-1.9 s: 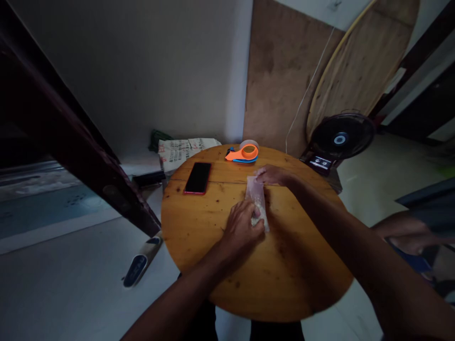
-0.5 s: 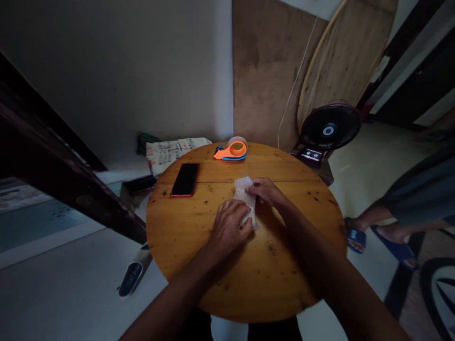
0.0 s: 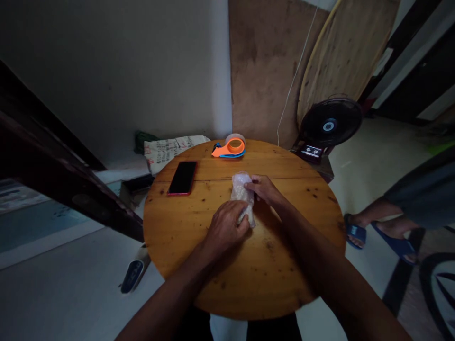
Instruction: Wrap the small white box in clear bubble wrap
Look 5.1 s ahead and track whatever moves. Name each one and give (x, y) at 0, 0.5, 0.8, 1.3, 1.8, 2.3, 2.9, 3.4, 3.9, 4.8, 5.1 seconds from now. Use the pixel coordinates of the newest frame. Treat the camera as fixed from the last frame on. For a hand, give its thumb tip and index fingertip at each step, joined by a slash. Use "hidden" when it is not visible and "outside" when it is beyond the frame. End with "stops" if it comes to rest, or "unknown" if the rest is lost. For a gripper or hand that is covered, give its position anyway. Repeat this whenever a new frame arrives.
clear bubble wrap sheet: (242, 196) (243, 191) (243, 190) (239, 188) (239, 193) (237, 201) (242, 213) (238, 220) (240, 219) (240, 202) (239, 203)
small white box: (245, 211) (245, 209) (246, 208) (244, 208) (241, 209) (238, 209) (241, 214) (237, 221) (239, 220) (240, 209) (240, 209)
left hand: (244, 217)/(251, 211) (245, 216)/(252, 209) (242, 213)/(248, 204) (243, 211)/(249, 204) (241, 211)/(234, 205) (242, 210)/(229, 186) (238, 211)/(237, 207) (231, 225)/(239, 207) (233, 222)/(241, 206) (244, 205)/(242, 195) (244, 203)/(242, 197)
right hand: (245, 186)/(248, 187) (245, 180)/(248, 181) (245, 178)/(248, 180) (238, 181)/(241, 182) (242, 185)/(244, 184) (243, 196)/(245, 195) (247, 213)/(242, 210) (251, 226)/(240, 222) (253, 222)/(240, 218) (246, 196)/(242, 198) (243, 208)/(239, 197)

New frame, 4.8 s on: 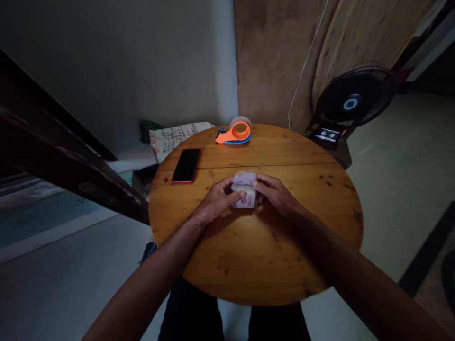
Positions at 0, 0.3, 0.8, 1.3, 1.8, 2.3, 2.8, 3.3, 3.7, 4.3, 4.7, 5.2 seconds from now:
left hand: (249, 193)/(247, 183) (249, 191)/(247, 185) (249, 192)/(246, 188) (247, 189)/(247, 185) (249, 193)/(248, 183) (251, 195)/(252, 185) (246, 189)/(251, 184) (245, 185)/(249, 180) (245, 183)/(247, 181) (248, 188)/(240, 169) (246, 187)/(238, 168) (242, 185)/(236, 167)
right hand: (252, 184)/(247, 186) (248, 197)/(244, 185) (248, 196)/(248, 193) (248, 191)/(246, 188) (259, 181)/(255, 177) (256, 184)/(251, 185) (253, 190)/(245, 189) (253, 195)/(244, 190) (253, 196)/(245, 193) (254, 195)/(250, 193) stops

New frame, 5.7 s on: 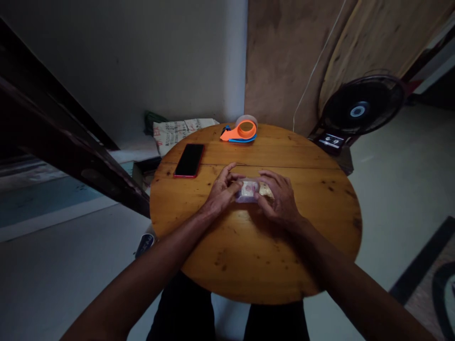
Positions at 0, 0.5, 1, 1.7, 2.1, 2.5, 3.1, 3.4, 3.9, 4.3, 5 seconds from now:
left hand: (245, 183)/(239, 164) (252, 191)/(243, 164) (252, 190)/(244, 165) (252, 189)/(248, 166) (251, 187)/(248, 166) (247, 183)/(239, 164) (251, 187)/(241, 166) (251, 187)/(242, 166) (249, 188)/(242, 166) stops
right hand: (260, 195)/(257, 180) (261, 189)/(259, 176) (260, 187)/(259, 173) (257, 186)/(249, 186) (254, 197)/(251, 188) (254, 194)/(252, 189) (253, 195)/(255, 191) (252, 198)/(253, 186) (252, 196)/(254, 189) (252, 195)/(251, 186) (253, 199)/(253, 181)

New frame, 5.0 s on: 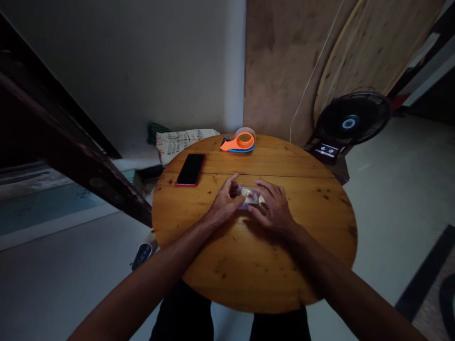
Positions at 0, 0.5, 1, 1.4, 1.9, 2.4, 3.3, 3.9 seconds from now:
left hand: (247, 198)/(240, 175) (247, 198)/(240, 174) (247, 197)/(240, 175) (248, 196)/(239, 174) (244, 192)/(235, 172) (239, 190)/(233, 172) (243, 193)/(235, 173) (250, 199)/(242, 176)
right hand: (250, 207)/(250, 190) (252, 205)/(249, 196) (252, 205)/(249, 197) (251, 205)/(250, 196) (258, 202)/(258, 198) (259, 201)/(253, 196) (262, 198)/(256, 196) (258, 201)/(252, 197)

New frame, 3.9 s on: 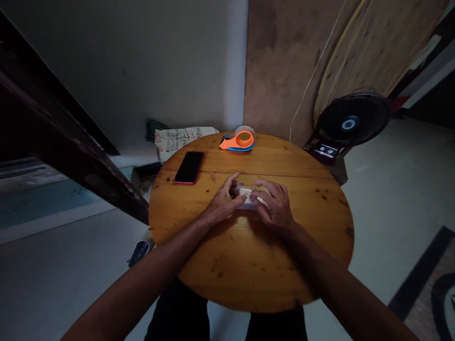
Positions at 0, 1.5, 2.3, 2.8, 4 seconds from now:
small white box: (247, 198) (248, 196) (246, 198) (250, 199) (251, 209)
left hand: (248, 197)/(241, 174) (237, 193)/(233, 172) (244, 201)/(241, 175) (248, 200)/(243, 175) (254, 211)/(247, 178)
right hand: (256, 200)/(250, 195) (262, 194)/(256, 192) (253, 201)/(251, 199) (261, 193)/(256, 194) (275, 179)/(270, 182)

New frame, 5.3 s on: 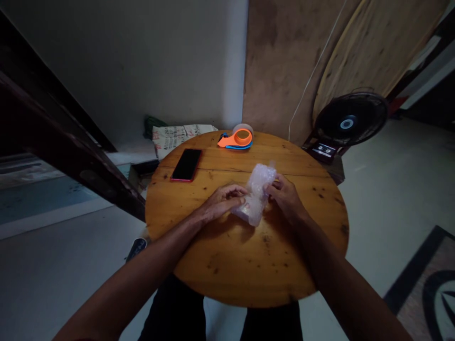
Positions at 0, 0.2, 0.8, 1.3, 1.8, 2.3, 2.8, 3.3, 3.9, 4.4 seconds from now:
clear bubble wrap sheet: (255, 194) (256, 194) (250, 196) (250, 197) (250, 196) (250, 193) (247, 195) (247, 193) stops
left hand: (246, 200)/(248, 195) (249, 201)/(248, 195) (249, 202)/(248, 187) (247, 198)/(244, 184) (240, 198)/(240, 197) (225, 185)/(222, 190) (220, 185)/(220, 185) (226, 187)/(230, 180) (227, 187)/(230, 179) (226, 204)/(236, 198)
right hand: (264, 185)/(265, 177) (266, 182)/(269, 173) (263, 190)/(256, 183) (261, 190)/(260, 194) (264, 190)/(264, 192) (273, 189)/(268, 180) (275, 188)/(270, 186) stops

